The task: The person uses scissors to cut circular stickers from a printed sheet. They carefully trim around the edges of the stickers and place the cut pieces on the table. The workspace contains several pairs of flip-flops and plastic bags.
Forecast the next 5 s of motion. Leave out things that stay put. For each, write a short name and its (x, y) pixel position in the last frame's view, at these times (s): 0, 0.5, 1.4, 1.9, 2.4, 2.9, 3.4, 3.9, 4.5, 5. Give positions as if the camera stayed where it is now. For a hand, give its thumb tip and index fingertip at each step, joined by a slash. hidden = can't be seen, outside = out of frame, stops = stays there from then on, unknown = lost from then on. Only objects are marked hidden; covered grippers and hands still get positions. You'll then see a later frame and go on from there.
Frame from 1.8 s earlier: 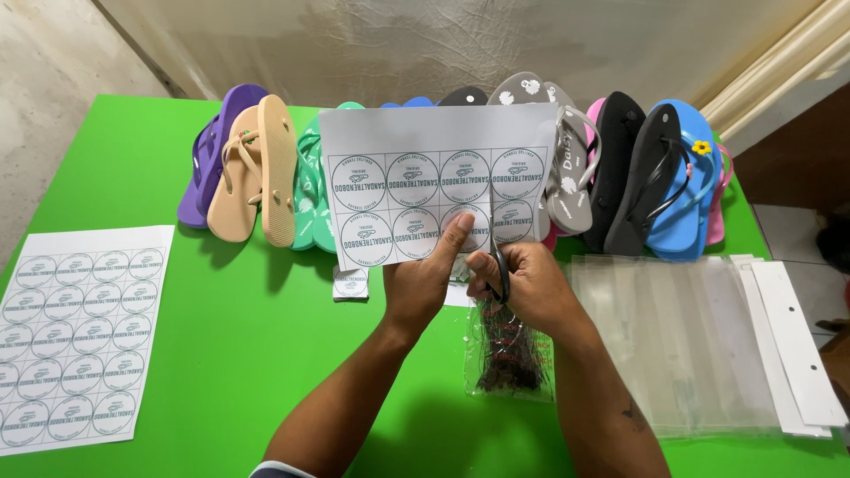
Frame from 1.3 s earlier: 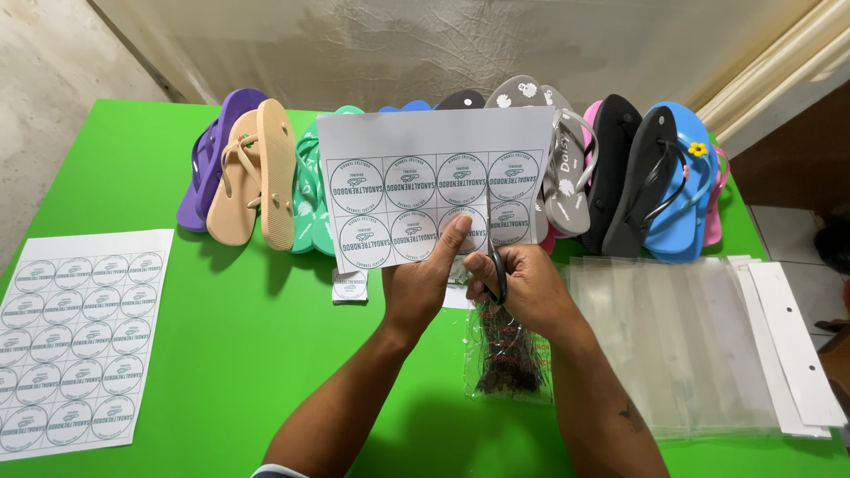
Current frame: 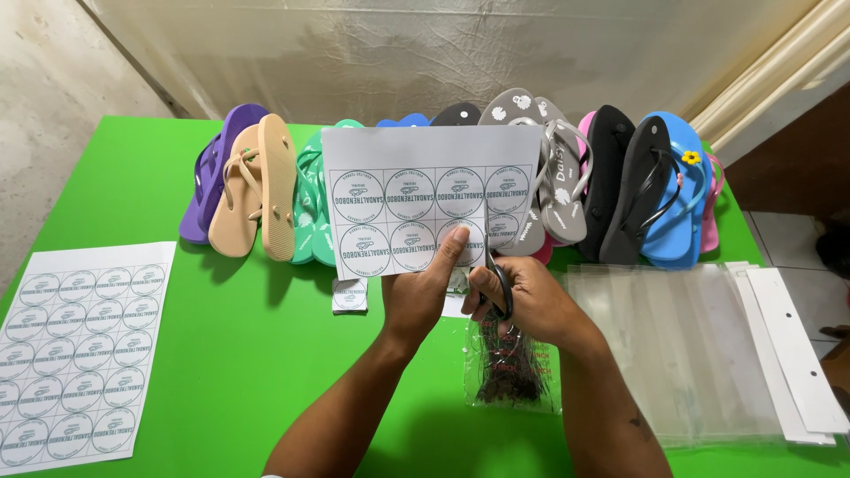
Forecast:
black-handled scissors: (493, 268) (509, 260) (507, 259) (505, 255) (504, 253) (512, 250) (512, 250) (522, 246) stops
partial sheet of round stickers: (426, 200) (444, 208) (443, 211) (440, 211) (437, 210) (446, 213) (446, 213) (453, 216) stops
left hand: (463, 233)/(441, 210) (484, 248)/(465, 223) (479, 247)/(461, 222) (476, 249)/(458, 222) (479, 251)/(463, 229) (482, 250)/(463, 226) (481, 254)/(464, 229) (502, 250)/(480, 219) (500, 252)/(478, 218) (501, 259)/(476, 225)
right hand: (467, 265)/(474, 306) (480, 253)/(484, 294) (476, 253)/(481, 297) (475, 255)/(483, 297) (473, 255)/(483, 296) (482, 249)/(488, 291) (480, 250)/(490, 290) (491, 245)/(499, 284) (489, 246)/(495, 285) (490, 237)/(498, 283)

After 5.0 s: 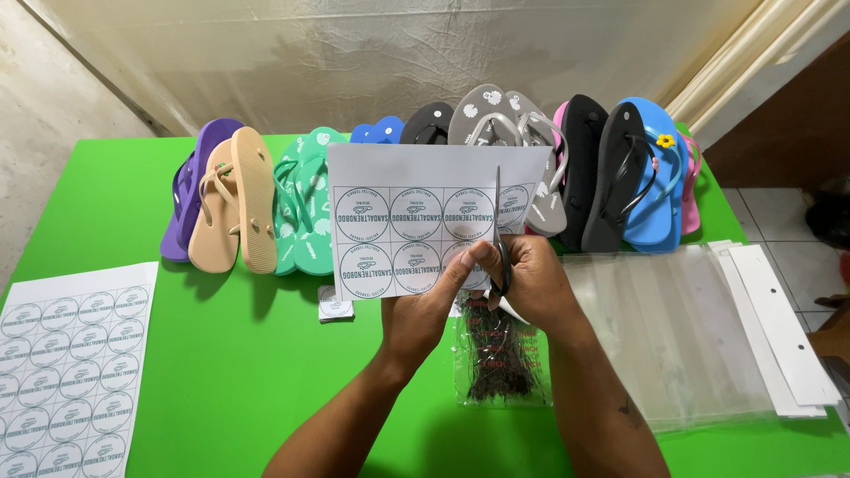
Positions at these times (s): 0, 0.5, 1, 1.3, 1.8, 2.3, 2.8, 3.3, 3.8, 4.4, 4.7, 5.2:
black-handled scissors: (498, 239) (503, 236) (504, 237) (514, 233) (516, 234) (501, 235) (537, 250) (559, 277) (549, 285) (525, 300) (538, 294) (542, 303)
partial sheet of round stickers: (425, 219) (429, 220) (430, 222) (435, 225) (434, 230) (394, 247) (234, 354) (226, 325) stops
paper strip with two round stickers: hidden hidden hidden hidden hidden (455, 319) (455, 319) (455, 319) (455, 288) (457, 323) (456, 317) (457, 303)
left hand: (473, 256)/(448, 224) (479, 257)/(453, 223) (481, 254)/(455, 223) (489, 256)/(464, 224) (503, 260)/(468, 228) (465, 281)/(427, 252) (268, 378)/(266, 394) (403, 338)/(393, 330) (444, 305)/(432, 306) (444, 330)/(442, 312) (417, 301)/(424, 291) (432, 317)/(426, 317)
right hand: (461, 235)/(474, 281) (470, 235)/(487, 281) (471, 232)/(483, 278) (482, 232)/(491, 273) (487, 232)/(500, 278) (472, 232)/(484, 279) (523, 254)/(517, 290) (535, 275)/(526, 298) (515, 288)/(516, 302) (483, 300)/(501, 276) (493, 294)/(518, 277) (497, 292)/(531, 281)

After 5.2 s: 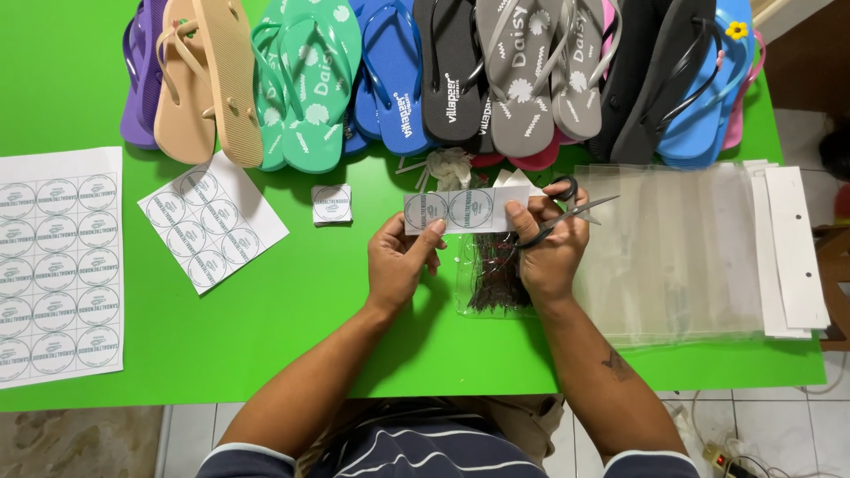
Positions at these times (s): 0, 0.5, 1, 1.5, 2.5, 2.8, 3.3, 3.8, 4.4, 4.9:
black-handled scissors: (560, 216) (542, 221) (464, 236) (468, 254) (446, 262) (447, 261) (445, 260) stops
paper strip with two round stickers: (466, 211) (442, 220) (377, 185) (372, 187) (408, 207) stops
left hand: (441, 224)/(433, 224) (457, 233)/(448, 236) (393, 195)/(396, 201) (390, 197)/(392, 197) (430, 207)/(436, 220) stops
right hand: (512, 202)/(551, 192) (490, 212)/(527, 197) (437, 252)/(441, 258) (445, 278)/(439, 278) (428, 269)/(438, 299) (429, 266)/(438, 299) (426, 265)/(436, 298) stops

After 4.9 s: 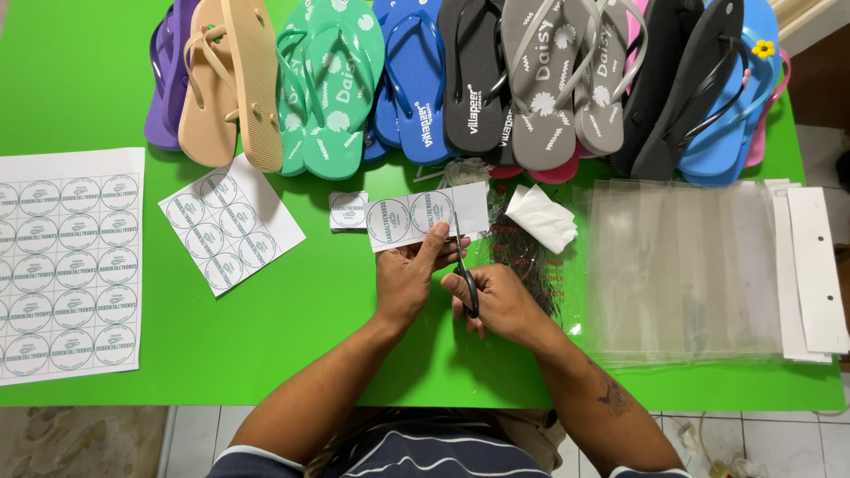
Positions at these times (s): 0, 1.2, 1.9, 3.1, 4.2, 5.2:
left hand: (452, 220)/(454, 227) (444, 217)/(438, 217) stops

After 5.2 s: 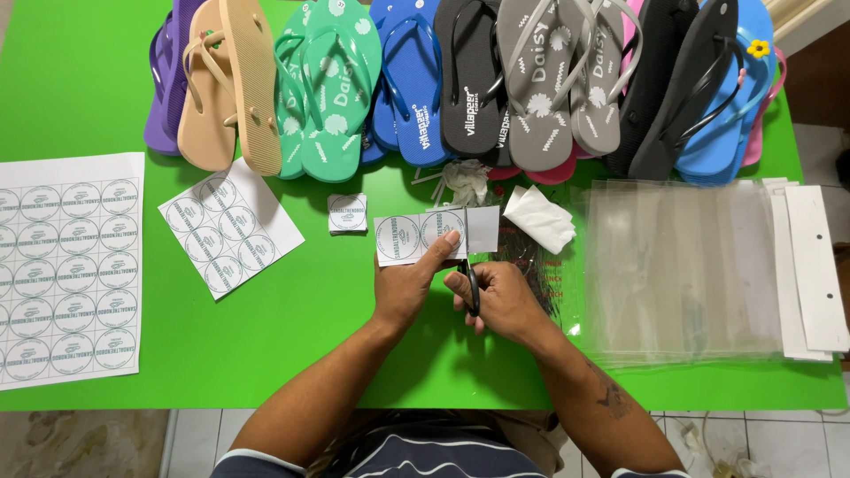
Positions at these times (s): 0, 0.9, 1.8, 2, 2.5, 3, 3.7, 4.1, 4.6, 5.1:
black-handled scissors: (467, 267) (470, 265) (469, 264) (469, 264) (556, 237) (527, 244) (598, 237) (548, 240) (538, 235) (549, 239)
paper strip with two round stickers: (428, 235) (428, 234) (426, 233) (426, 233) (361, 215) (447, 233) (403, 192) (438, 205) (460, 240) (475, 251)
left hand: (460, 235)/(438, 218) (459, 233)/(439, 216) (458, 229)/(440, 216) (460, 231)/(441, 217) (391, 197)/(398, 192) (460, 234)/(454, 238) (391, 203)/(394, 214) (432, 219)/(426, 225) (464, 233)/(455, 223) (475, 253)/(468, 256)
right hand: (442, 271)/(458, 307) (443, 269)/(461, 309) (444, 269)/(462, 310) (443, 269)/(464, 310) (543, 227)/(504, 233) (480, 246)/(507, 227) (560, 214)/(570, 208) (499, 234)/(519, 216) (487, 247)/(513, 221) (497, 238)/(528, 215)

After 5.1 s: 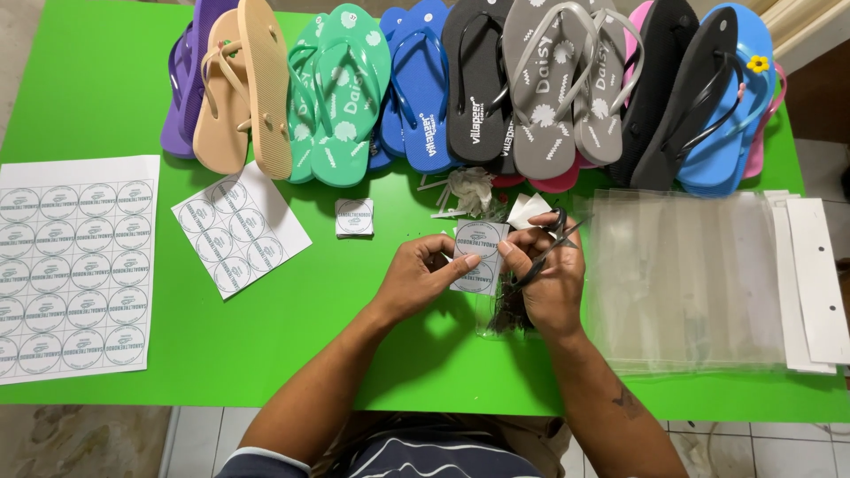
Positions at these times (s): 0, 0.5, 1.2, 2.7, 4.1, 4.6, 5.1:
black-handled scissors: (551, 246) (507, 258) (534, 252) (479, 280) (468, 283) stops
paper strip with two round stickers: (478, 256) (438, 219) (464, 243) (432, 202) (457, 225) stops
left hand: (479, 259)/(472, 262) (445, 220)/(436, 233) (468, 250)/(456, 253) (413, 207)/(410, 219) (440, 222)/(432, 234) stops
right hand: (500, 244)/(531, 222) (479, 269)/(477, 270) (491, 252)/(497, 253) (471, 299)/(455, 304) (448, 290)/(460, 318) (446, 289)/(462, 319) (442, 286)/(461, 321)

